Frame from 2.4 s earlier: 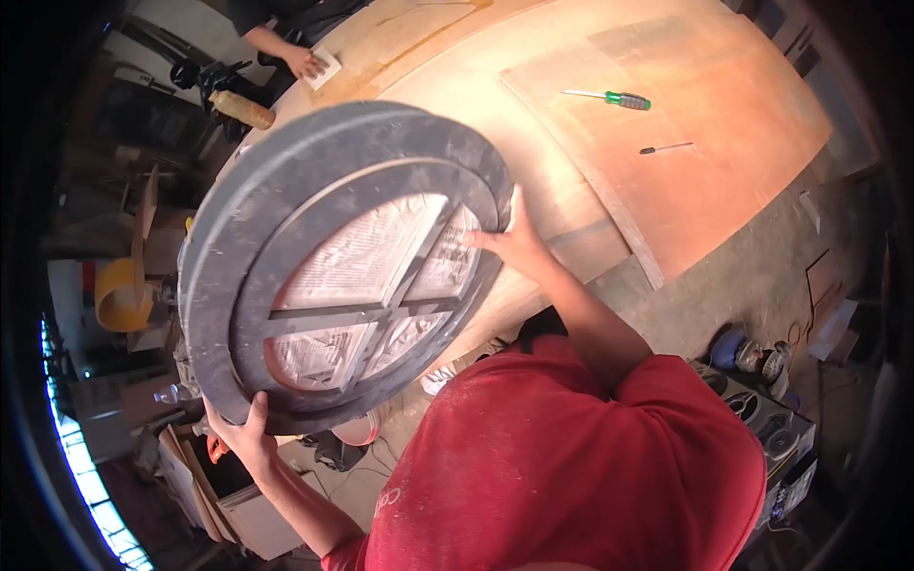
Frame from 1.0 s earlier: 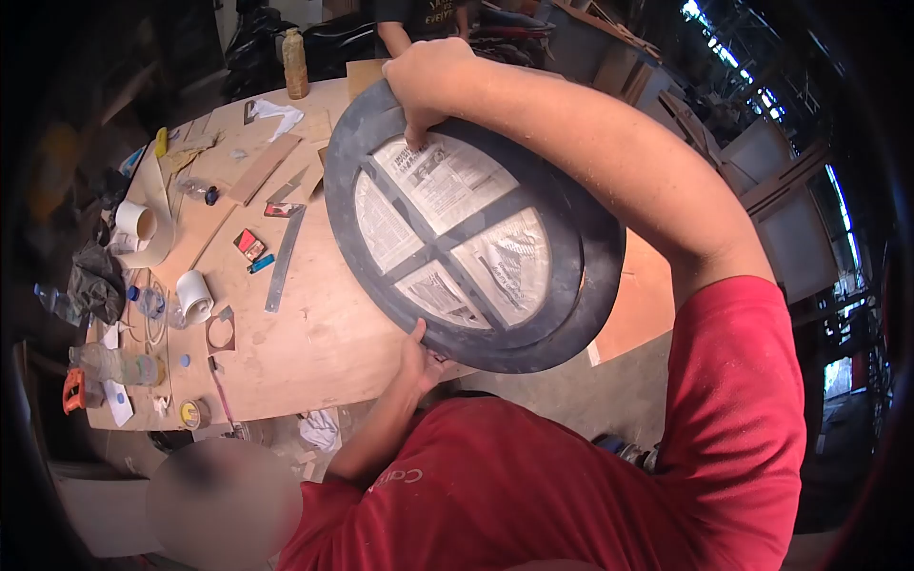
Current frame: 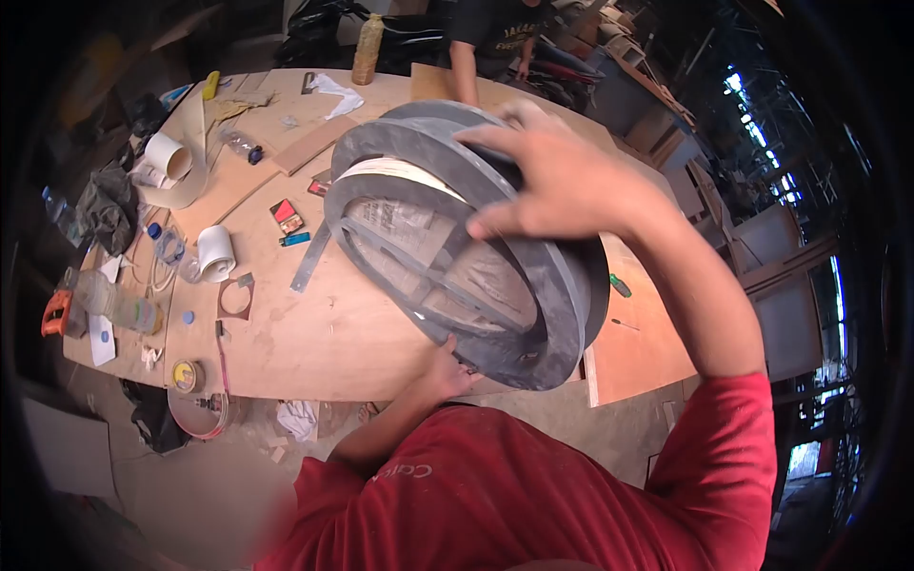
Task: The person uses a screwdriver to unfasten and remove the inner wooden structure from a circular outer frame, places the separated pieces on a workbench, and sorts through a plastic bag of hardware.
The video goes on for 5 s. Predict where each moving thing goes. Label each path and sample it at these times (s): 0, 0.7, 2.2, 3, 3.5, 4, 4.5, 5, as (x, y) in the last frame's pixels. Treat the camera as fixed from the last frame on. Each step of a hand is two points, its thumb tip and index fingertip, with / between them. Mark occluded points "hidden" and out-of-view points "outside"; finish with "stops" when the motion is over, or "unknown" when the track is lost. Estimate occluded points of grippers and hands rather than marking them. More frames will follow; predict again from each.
gray circular outer frame: (478, 236) (469, 214) (532, 197) (501, 204) (514, 204) (513, 200) (518, 202) (520, 204)
round wooden insert with crossbars: (436, 264) (442, 266) (513, 257) (481, 266) (491, 264) (490, 263) (494, 263) (497, 265)
green-handled screwdriver: (618, 284) hidden (678, 215) (688, 183) (699, 175) (705, 176) stops
left hand: (451, 330)/(478, 342) (419, 216)/(363, 176) (515, 236)/(504, 193) (500, 244)/(483, 197) (511, 241)/(491, 196) (509, 244)/(491, 201) (511, 242)/(497, 192) (508, 239)/(515, 199)
right hand: (482, 221)/(463, 132) (529, 219)/(515, 156) (677, 236)/(681, 218) (645, 122)/(658, 109) (635, 111)/(661, 111) (654, 103)/(645, 112) (669, 128)/(654, 115) (668, 131)/(654, 74)

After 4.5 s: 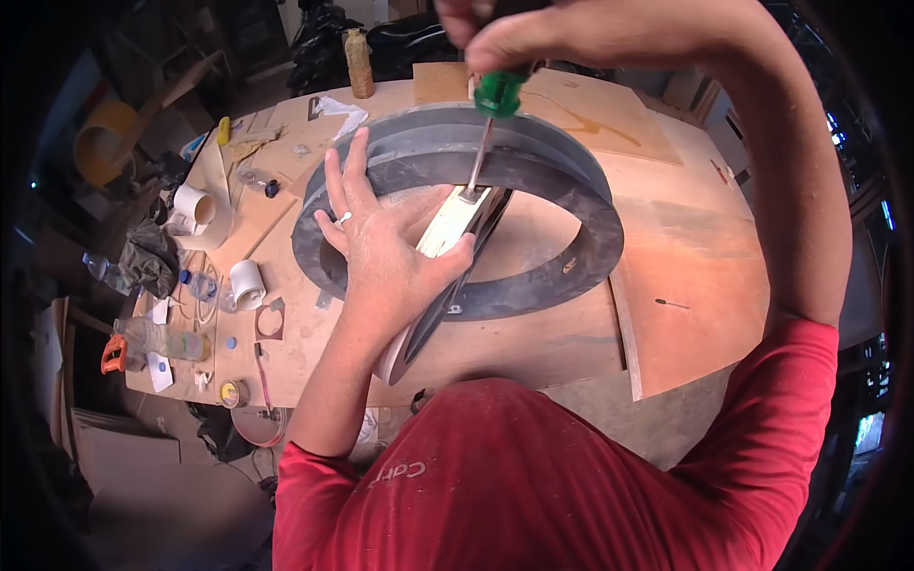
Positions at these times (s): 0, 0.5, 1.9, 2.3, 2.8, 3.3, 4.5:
gray circular outer frame: (460, 200) (458, 203) (463, 202) (471, 202) (504, 197) (523, 198) (507, 192)
round wooden insert with crossbars: (443, 274) (442, 277) (449, 271) (457, 270) (490, 262) (507, 253) (498, 248)
green-handled screwdriver: (496, 94) (491, 100) (484, 86) (517, 82) (520, 97) (562, 113) (532, 78)
left hand: (459, 248)/(435, 194) (453, 246)/(450, 198) (454, 214)/(436, 188) (448, 197)/(435, 192) (456, 189)/(438, 186) (472, 187)/(455, 184) (456, 187)/(438, 188)
right hand: (475, 45)/(514, 38) (505, 50)/outside (513, 69)/(505, 38) (505, 41)/(531, 51) (578, 88)/(564, 71) (602, 103)/(577, 73) (568, 101)/(524, 57)

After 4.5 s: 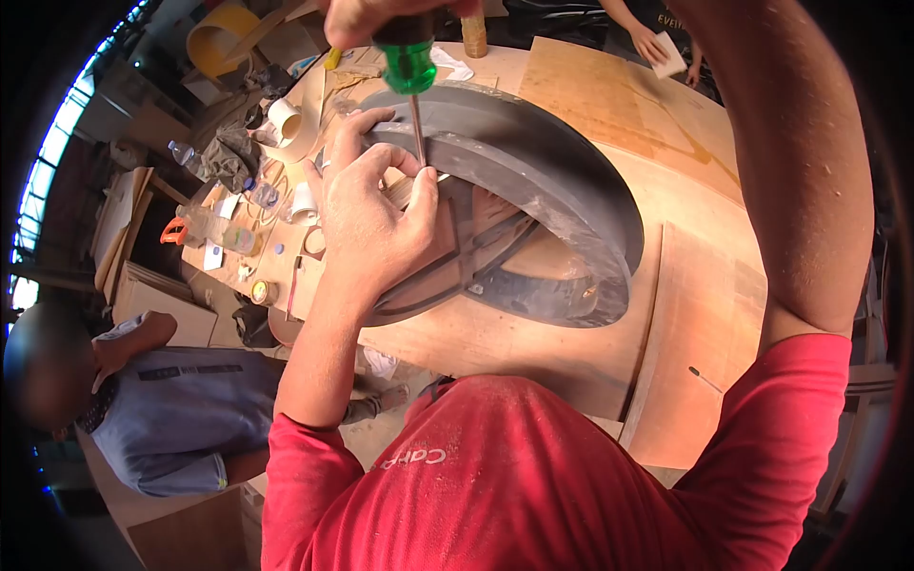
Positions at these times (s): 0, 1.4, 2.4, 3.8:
gray circular outer frame: (486, 193) (423, 183) (420, 200) (410, 200)
round wooden insert with crossbars: (454, 250) (408, 254) (396, 299) (408, 307)
green-handled screwdriver: (410, 71) (537, 127) (447, 195) (477, 181)
left hand: (425, 176)/(405, 173) (411, 228)/(385, 197) (457, 255)/(403, 196) (473, 247)/(402, 165)
right hand: (434, 100)/(433, 41) (523, 171)/(518, 123) (447, 205)/(464, 211) (463, 193)/(484, 184)

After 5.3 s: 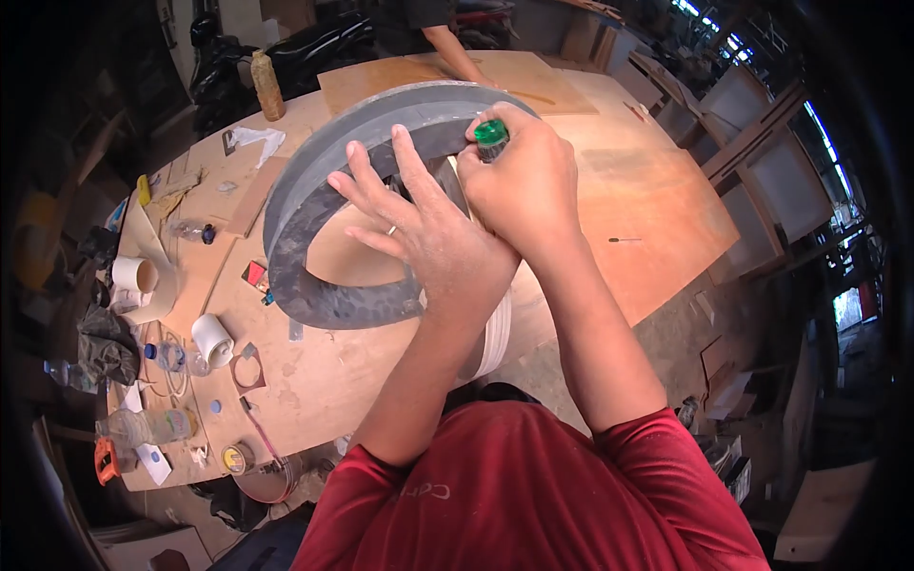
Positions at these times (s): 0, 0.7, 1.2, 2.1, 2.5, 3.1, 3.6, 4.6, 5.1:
gray circular outer frame: (393, 193) (396, 195) (399, 196) (496, 151) (493, 153) (456, 191) (461, 170) (457, 186) (459, 194)
round wooden insert with crossbars: (474, 271) (479, 275) (469, 271) (485, 220) (471, 206) (478, 164) (479, 140) (513, 256) (512, 256)
green-handled screwdriver: (491, 140) (488, 143) (530, 136) (568, 221) (566, 126) (561, 206) (558, 205) (568, 137) (674, 150)
right hand: (465, 152)/(484, 139) (476, 158)/(486, 142) (507, 140)/(513, 128) (557, 222)/(559, 221) (555, 135)/(534, 128) (569, 230)/(541, 204) (552, 224)/(532, 191) (544, 144)/(541, 135) (734, 90)/(715, 66)

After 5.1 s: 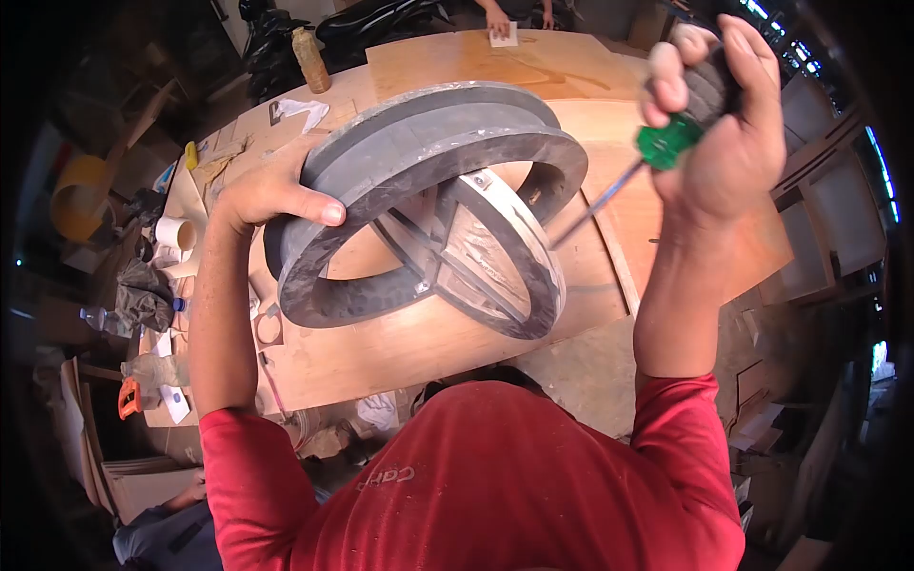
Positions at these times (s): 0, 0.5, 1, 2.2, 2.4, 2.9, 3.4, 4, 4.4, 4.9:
gray circular outer frame: (426, 188) (403, 192) (404, 195) (409, 190) (409, 190) (412, 187) (412, 186) (412, 184) stops
green-handled screwdriver: (661, 146) (524, 82) (529, 86) (477, 88) (492, 81) (496, 81) (489, 76) (492, 64) (517, 68) (503, 60)
right hand: (750, 62)/(720, 27) outside outside (429, 21)/(473, 25) (456, 27)/(498, 40) (473, 17)/(492, 26) (502, 68)/(464, 22) (494, 2)/outside (551, 33)/outside (558, 40)/outside

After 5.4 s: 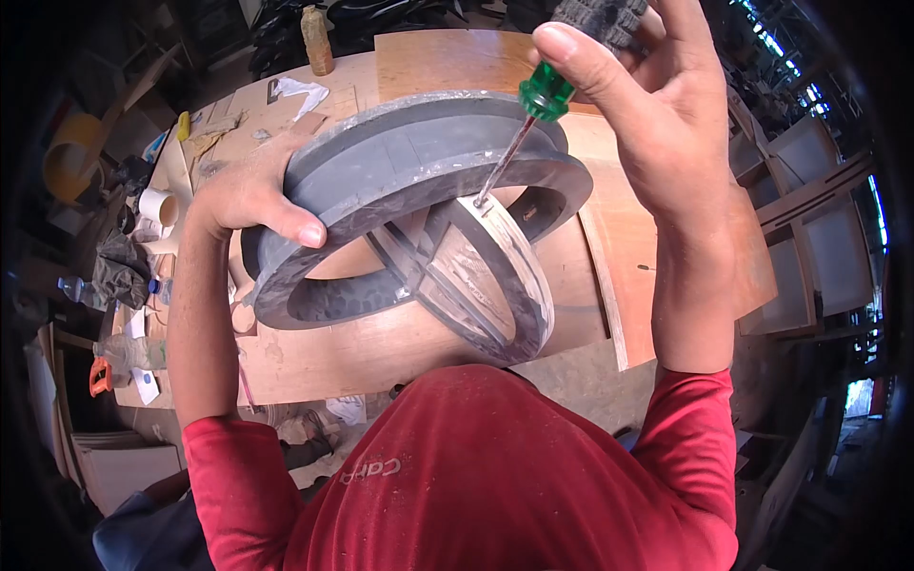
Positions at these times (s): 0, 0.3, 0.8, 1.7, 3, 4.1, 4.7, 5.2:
gray circular outer frame: (414, 197) (411, 194) (387, 208) (369, 237) (365, 231) (366, 229) (366, 231) (375, 214)
round wooden insert with crossbars: (474, 278) (470, 276) (457, 276) (472, 285) (466, 279) (466, 274) (463, 276) (462, 263)
green-handled screwdriver: (546, 93) (678, 103) (541, 190) (528, 159) (531, 157) (510, 173) (528, 168) (543, 191)
left hand: (321, 241)/(344, 157) (318, 242)/(342, 159) (326, 252)/(357, 164) (327, 279)/(345, 154) (312, 269)/(364, 169) (305, 266)/(362, 174) (304, 269)/(359, 164) (293, 235)/(376, 158)
right hand: (555, 34)/outside (714, 35)/outside (514, 192)/(531, 181) (485, 185)/(513, 164) (499, 177)/(522, 158) (497, 182)/(511, 151) (498, 185)/(512, 161) (509, 187)/(525, 172)

